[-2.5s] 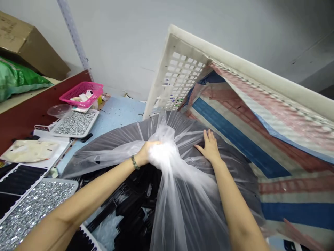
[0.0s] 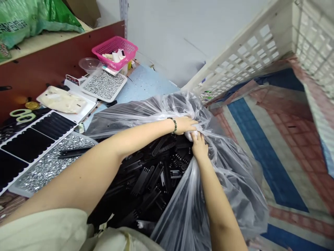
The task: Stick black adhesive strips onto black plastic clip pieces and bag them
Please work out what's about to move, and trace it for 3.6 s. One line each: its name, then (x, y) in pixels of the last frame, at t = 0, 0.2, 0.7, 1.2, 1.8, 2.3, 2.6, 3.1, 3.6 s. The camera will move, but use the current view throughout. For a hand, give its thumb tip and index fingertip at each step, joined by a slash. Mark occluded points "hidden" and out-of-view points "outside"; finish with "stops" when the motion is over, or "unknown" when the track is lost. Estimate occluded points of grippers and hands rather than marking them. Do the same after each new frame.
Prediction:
large clear plastic bag: (204, 150) (202, 147) (200, 148) (197, 145) (191, 151) stops
black plastic clip piece: hidden hidden hidden (203, 127) (198, 133) hidden hidden hidden hidden
left hand: (183, 131)/(195, 129) (180, 132)/(190, 130) (178, 131)/(187, 134) (180, 131)/(186, 133) (98, 207)/(112, 200) outside outside outside outside
right hand: (196, 142)/(191, 133) (194, 141)/(190, 131) (183, 149)/(181, 145) (195, 134)/(203, 129) (194, 141)/(199, 138) (131, 202)/(132, 183) outside outside outside

